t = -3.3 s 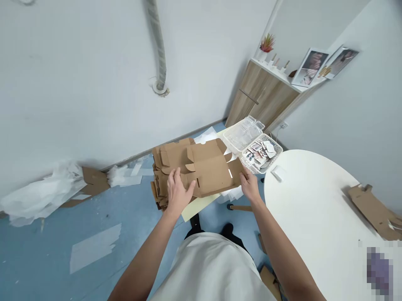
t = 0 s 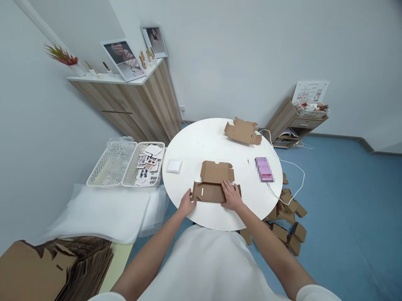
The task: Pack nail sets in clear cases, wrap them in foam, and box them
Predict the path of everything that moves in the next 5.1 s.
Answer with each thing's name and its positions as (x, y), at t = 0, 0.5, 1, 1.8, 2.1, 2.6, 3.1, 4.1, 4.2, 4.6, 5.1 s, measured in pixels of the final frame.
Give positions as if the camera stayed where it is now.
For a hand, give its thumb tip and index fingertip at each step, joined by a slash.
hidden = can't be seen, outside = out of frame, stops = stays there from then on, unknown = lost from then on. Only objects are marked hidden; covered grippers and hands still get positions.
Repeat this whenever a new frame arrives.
brown cardboard mailer box: (215, 184) (214, 185) (212, 188) (220, 182) (222, 182) (221, 180) (224, 181) (229, 178) (228, 179) (228, 175) (228, 175)
left hand: (195, 200)/(190, 188) (203, 198)/(198, 189) (196, 197)/(197, 195) (220, 204)/(211, 181) (223, 203)/(213, 180) (226, 202)/(214, 180) (215, 197)/(213, 190) (216, 191)/(214, 184) (216, 191)/(213, 184) (195, 183)/(193, 177) (172, 171)/(168, 165)

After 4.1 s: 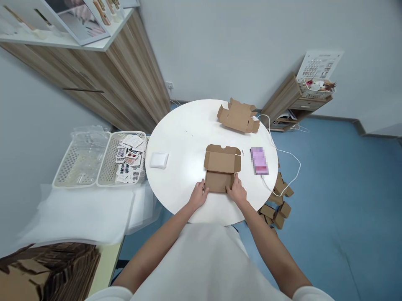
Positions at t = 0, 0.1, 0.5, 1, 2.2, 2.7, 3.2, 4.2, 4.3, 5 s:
brown cardboard mailer box: (221, 171) (220, 172) (220, 170) (220, 170) (220, 170) (221, 170) (219, 185) (214, 196) (213, 196) (214, 189)
white foam-wrapped packet: (159, 160) (159, 160) (159, 160) (162, 161) (217, 181) (215, 185) (215, 185) hidden hidden hidden
left hand: (207, 189)/(205, 179) (207, 188)/(204, 179) (183, 181)/(181, 173) (157, 166)/(152, 159) (216, 190)/(216, 182) (206, 166)/(202, 161) (200, 189)/(205, 177) (200, 206)/(200, 194) (202, 209)/(201, 195) (200, 184)/(200, 176)
right hand: (228, 186)/(237, 174) (229, 186)/(238, 174) (211, 181)/(219, 168) (163, 172)/(164, 161) (226, 191)/(223, 186) (240, 157)/(233, 162) (237, 190)/(232, 177) (226, 211)/(228, 197) (225, 214)/(228, 197) (230, 182)/(234, 193)

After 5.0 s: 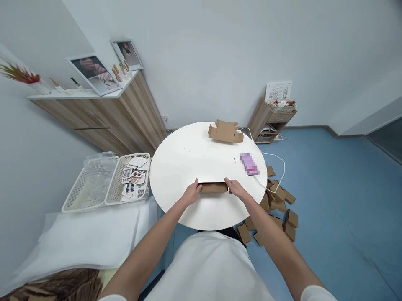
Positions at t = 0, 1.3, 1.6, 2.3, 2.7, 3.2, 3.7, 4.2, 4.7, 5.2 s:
brown cardboard mailer box: (214, 188) (214, 185) (215, 187) (215, 189) (246, 196) (302, 206) (298, 195) hidden hidden hidden
left hand: (201, 185)/(200, 181) (201, 192)/(201, 183) (202, 199)/(203, 188) (205, 197)/(204, 189) (233, 201)/(231, 192) (287, 209)/(285, 197) (270, 205)/(267, 199) (240, 201)/(235, 199) (229, 199)/(226, 196) (159, 227)/(157, 220)
right hand: (225, 179)/(231, 188) (227, 190)/(226, 184) (229, 196)/(227, 190) (227, 195)/(228, 187) (258, 208)/(261, 202) (314, 223)/(318, 221) (290, 202)/(287, 196) (247, 173)/(248, 167) (241, 173)/(241, 167) (182, 199)/(180, 192)

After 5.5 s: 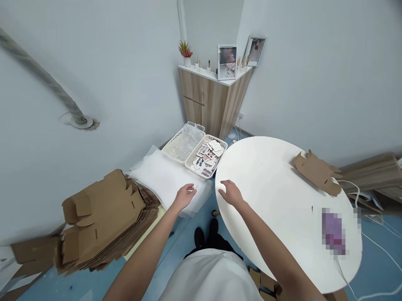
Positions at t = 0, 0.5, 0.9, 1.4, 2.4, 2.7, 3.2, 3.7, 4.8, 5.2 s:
card of red press-on nails: hidden (210, 152) (209, 157) (208, 157) (228, 183) (262, 215) (276, 230) (273, 224) (232, 189) (227, 183)
left hand: (196, 191)/(195, 186) (203, 168)/(202, 163) (206, 164)/(207, 156) (206, 160)/(205, 156) (223, 178)/(222, 172) (255, 206)/(254, 200) (272, 220)/(268, 221) (267, 217)/(263, 218) (227, 193)/(229, 182) (221, 186)/(226, 176)
right hand: (221, 190)/(221, 183) (210, 168)/(210, 162) (209, 164)/(215, 158) (210, 160)/(215, 160) (234, 187)/(235, 187) (270, 222)/(270, 220) (287, 236)/(284, 232) (283, 233)/(281, 231) (234, 196)/(238, 184) (228, 190)/(234, 180)

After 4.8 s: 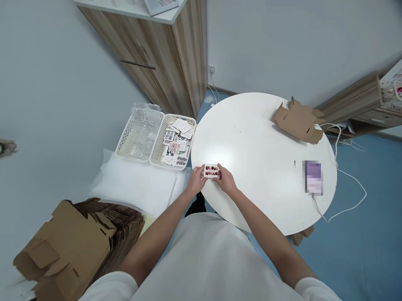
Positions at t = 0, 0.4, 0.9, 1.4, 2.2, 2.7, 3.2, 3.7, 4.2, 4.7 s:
card of red press-on nails: (212, 171) (207, 166) (208, 164) stops
clear hinged plastic case: hidden hidden hidden hidden hidden (141, 145) (137, 151) (226, 190) (263, 209) (264, 210)
left hand: (206, 178)/(206, 165) (200, 171)/(202, 159) (200, 171)/(203, 158) (182, 181)/(181, 170) (139, 149)/(131, 141) (140, 148)/(134, 139) (130, 147)/(131, 147) (223, 195)/(217, 185) (258, 211)/(254, 210) (259, 206)/(256, 200)
right hand: (214, 179)/(217, 164) (209, 172)/(213, 159) (210, 172)/(213, 159) (208, 173)/(208, 163) (141, 147)/(141, 141) (142, 145)/(146, 139) (140, 143)/(144, 140) (236, 196)/(237, 187) (274, 212)/(273, 203) (275, 209)/(270, 198)

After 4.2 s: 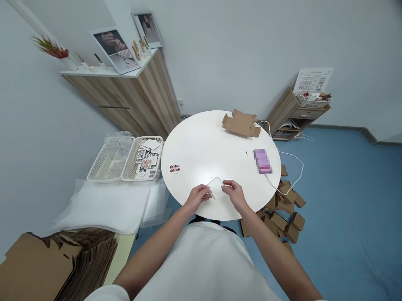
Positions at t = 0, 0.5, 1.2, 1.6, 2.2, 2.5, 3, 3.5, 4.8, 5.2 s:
clear hinged plastic case: (215, 187) (217, 189) (217, 181) (222, 182) (224, 181) (224, 181) (222, 178) (222, 180) (223, 175) (223, 175)
left hand: (209, 189)/(209, 191) (212, 186)/(212, 184) (219, 192)/(217, 174) (223, 192)/(218, 172) (225, 191)/(220, 173) (221, 191)/(218, 179) (220, 193)/(216, 181) (220, 190)/(216, 182) (210, 192)/(207, 184) (171, 178)/(168, 167)
right hand: (223, 187)/(224, 183) (222, 184)/(222, 179) (219, 181)/(220, 175) (226, 192)/(220, 179) (230, 185)/(225, 175) (230, 171)/(226, 174) (229, 172)/(226, 173) (228, 190)/(227, 180) (232, 190)/(234, 179) (192, 179)/(190, 171)

